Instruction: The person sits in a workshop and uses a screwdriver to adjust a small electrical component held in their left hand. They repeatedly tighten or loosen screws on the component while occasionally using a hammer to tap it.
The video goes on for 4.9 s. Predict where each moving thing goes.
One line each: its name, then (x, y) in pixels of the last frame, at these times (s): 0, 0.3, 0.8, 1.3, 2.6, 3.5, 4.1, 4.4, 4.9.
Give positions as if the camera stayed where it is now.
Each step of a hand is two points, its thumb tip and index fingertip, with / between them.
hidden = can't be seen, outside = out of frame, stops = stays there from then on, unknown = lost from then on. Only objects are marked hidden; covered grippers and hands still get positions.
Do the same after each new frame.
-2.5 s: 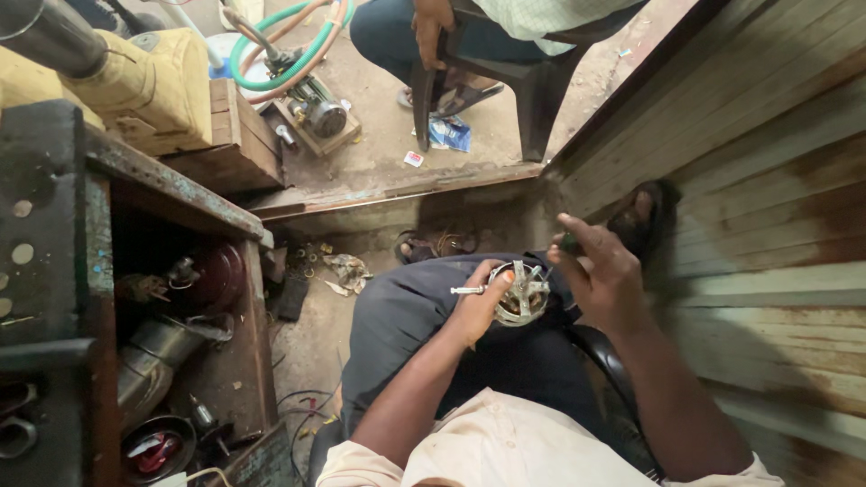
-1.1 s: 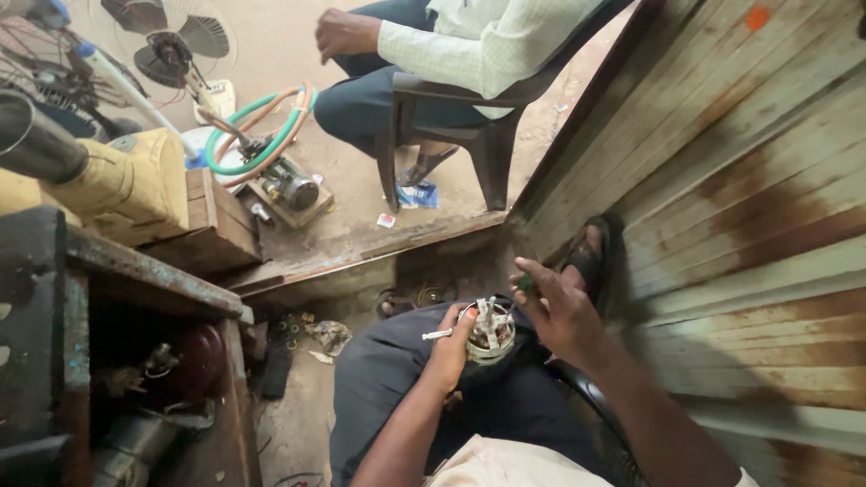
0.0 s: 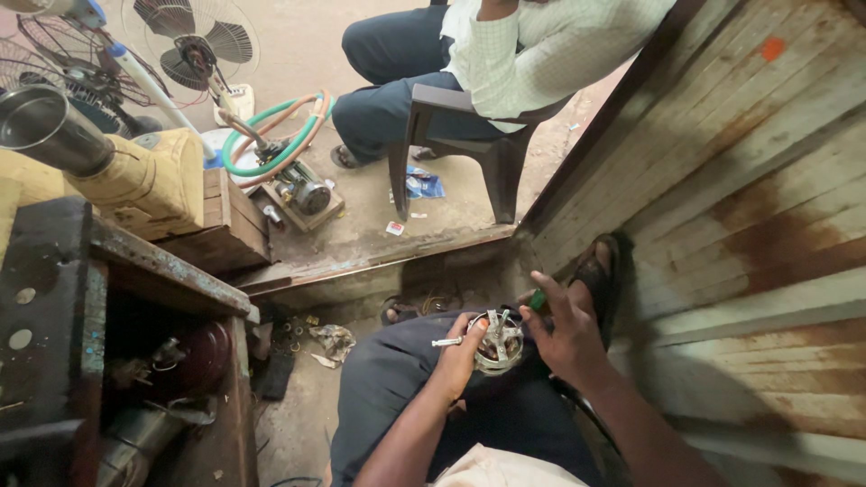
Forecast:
small electric motor: (497, 342) (493, 344) (478, 381) (463, 415) (502, 393) (506, 411) stops
green-handled screwdriver: (533, 303) (533, 314) (533, 366) (535, 415) (511, 376) (512, 389) (549, 404) (520, 413) (523, 414)
left hand: (481, 322)/(491, 321) (481, 326)/(487, 324) (466, 357)/(471, 352) (441, 387)/(450, 376) (483, 375)/(490, 369) (529, 439)/(490, 377) (527, 438)/(490, 378) stops
right hand: (522, 311)/(537, 271) (521, 322)/(539, 283) (520, 372)/(536, 335) (521, 416)/(543, 378) (492, 381)/(498, 367) (501, 404)/(503, 391) (539, 416)/(541, 396) (516, 421)/(512, 394) (520, 421)/(517, 398)

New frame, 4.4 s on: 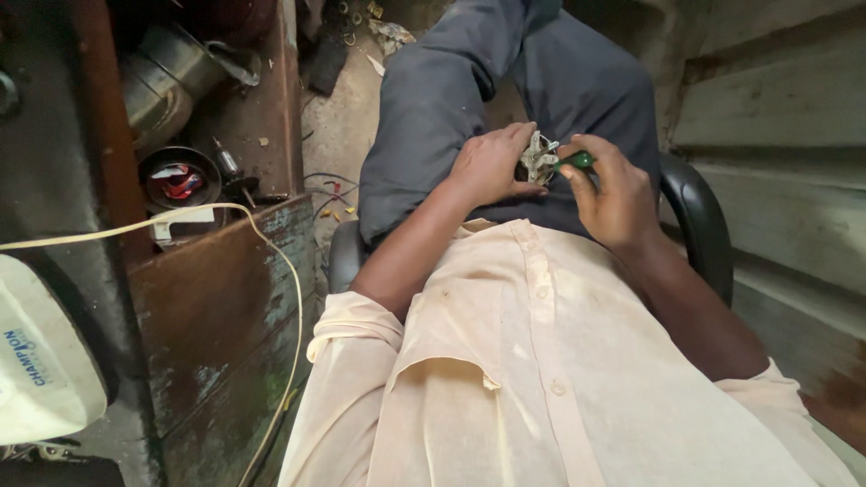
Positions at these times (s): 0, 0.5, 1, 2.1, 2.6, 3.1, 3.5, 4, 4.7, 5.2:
small electric motor: (536, 160) (536, 157) (537, 156) (530, 133) (519, 149) stops
green-handled screwdriver: (574, 160) (575, 162) (580, 161) hidden hidden hidden hidden hidden hidden (556, 156)
left hand: (540, 192)/(531, 121) (542, 190)/(532, 120) (542, 190)/(531, 119) (537, 168)/(529, 96) (525, 182)/(517, 111) (530, 181)/(521, 110) (530, 180)/(521, 111) stops
right hand: (563, 166)/(578, 136) (566, 168)/(579, 143) (572, 168)/(585, 139) (550, 142)/(570, 127) (536, 144)/(555, 139) (536, 142)/(555, 139) (553, 151)/(552, 125) (555, 144)/(551, 119) (547, 139)/(554, 125) (542, 154)/(561, 133)

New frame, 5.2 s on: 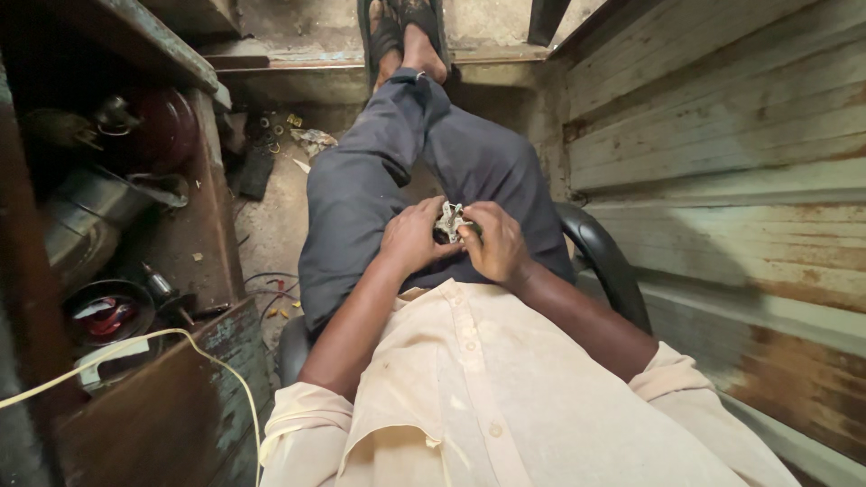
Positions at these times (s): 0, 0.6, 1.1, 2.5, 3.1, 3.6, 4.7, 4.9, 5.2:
green-handled screwdriver: (471, 227) (464, 232) (469, 229) (465, 219) (461, 214) (464, 217) (461, 205) (471, 204) (503, 190)
right hand: (460, 228)/(469, 208) (458, 237)/(454, 203) (461, 232)/(458, 197) (457, 220)/(457, 181) (455, 222)/(455, 178) (462, 219)/(454, 179) (461, 214)/(455, 183) (469, 210)/(471, 176) (497, 193)/(505, 164)

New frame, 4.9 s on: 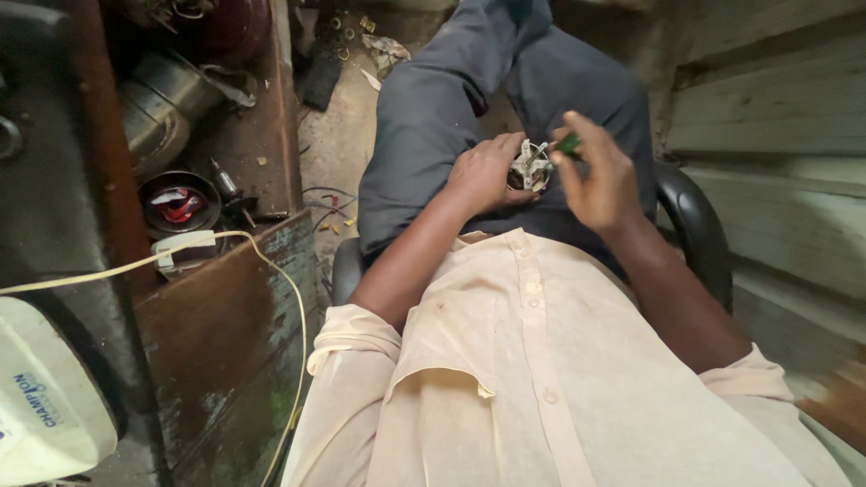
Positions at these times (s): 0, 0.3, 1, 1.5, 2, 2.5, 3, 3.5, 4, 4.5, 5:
small electric motor: (529, 168) (529, 166) (529, 169) (528, 169) (528, 167) (528, 166) (530, 164) (531, 160) (529, 156) (525, 140) (529, 162)
green-handled screwdriver: (566, 145) (608, 132) (582, 138) (576, 136) (573, 136) (570, 146) (583, 133) (631, 153) (532, 189) (529, 181) (529, 199)
left hand: (532, 196)/(521, 133) (532, 197)/(520, 133) (533, 198)/(519, 134) (532, 198)/(521, 134) (531, 197)/(520, 133) (531, 196)/(521, 134) (533, 194)/(523, 133) (533, 192)/(522, 130) (529, 188)/(519, 126) (530, 187)/(520, 132) (530, 174)/(522, 120)
right hand: (560, 152)/(575, 110) (598, 135)/(622, 100) (577, 140)/(590, 109) (569, 129)/(573, 108) (565, 135)/(564, 103) (571, 136)/(574, 121) (570, 134)/(581, 114) (611, 156)/(648, 111) (541, 216)/(553, 193) (547, 189)/(556, 180) (546, 208)/(560, 193)

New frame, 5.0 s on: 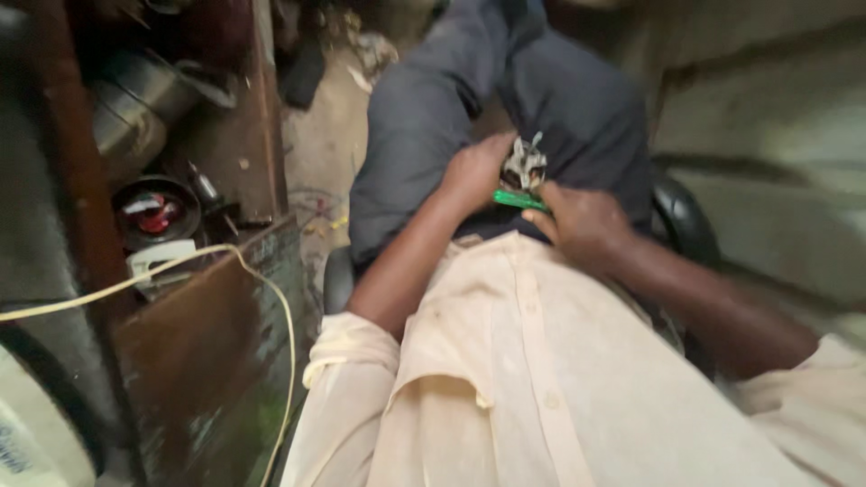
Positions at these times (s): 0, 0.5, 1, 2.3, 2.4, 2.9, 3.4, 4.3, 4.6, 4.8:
small electric motor: (522, 164) (518, 158) (537, 167) hidden hidden (493, 152) (501, 154) stops
green-handled screwdriver: (522, 200) (538, 144) (510, 221) outside outside (522, 197) (639, 234) (596, 189) stops
claw hammer with dark handle: hidden hidden hidden outside outside (405, 163) (603, 166) (564, 169) (572, 162) (563, 165)
left hand: (523, 176)/(516, 122) (521, 190)/(514, 126) (531, 190)/(524, 142) (484, 224)/(491, 172) (484, 228)/(492, 177) (499, 182)/(502, 150) (505, 182)/(497, 121) stops
right hand: (539, 209)/(552, 195) (541, 193)/(552, 192) (527, 229)/(521, 201) outside outside (465, 224)/(459, 172) (606, 235)/(602, 210) (582, 185)/(565, 190) (582, 191)/(560, 188) (574, 187)/(556, 187)

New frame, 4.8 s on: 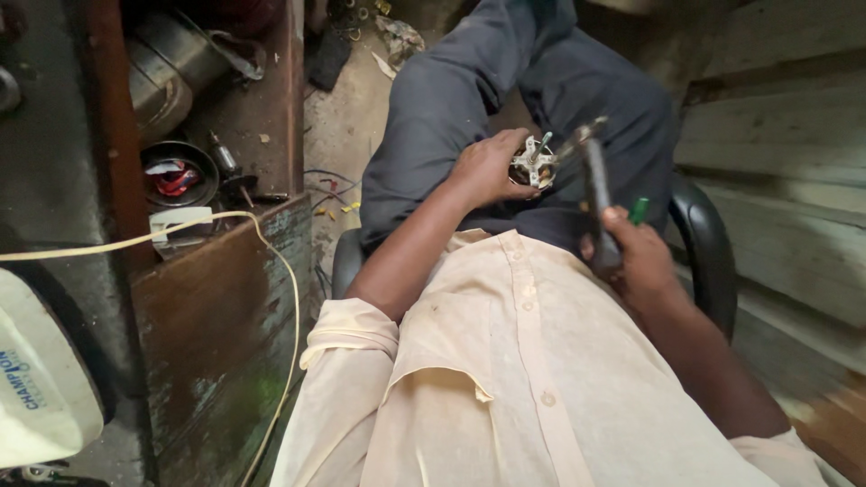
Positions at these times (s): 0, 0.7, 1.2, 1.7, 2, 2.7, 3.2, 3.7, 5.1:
small electric motor: (532, 164) (530, 162) (549, 114) (548, 85) (544, 98) (536, 113) (548, 145) (548, 147) (401, 228)
green-handled screwdriver: (637, 212) (624, 225) (677, 302) (676, 268) (695, 232) (707, 244) (703, 265) (669, 248) outside
claw hammer with dark handle: (597, 184) (588, 189) (644, 223) (647, 194) (651, 168) (654, 175) (656, 182) (624, 179) outside
left hand: (532, 190)/(526, 132) (533, 193)/(511, 141) (557, 157)/(525, 82) (562, 140)/(520, 46) (558, 154)/(520, 43) (548, 165)/(519, 59) (515, 184)/(551, 68) (516, 154)/(549, 75) (441, 246)/(389, 163)
right hand: (608, 208)/(587, 206) (600, 220)/(582, 211) (635, 287)/(624, 237) (643, 249)/(633, 205) (664, 220)/(641, 186) (671, 229)/(644, 198) (660, 245)/(638, 205) (640, 237)/(628, 210) outside

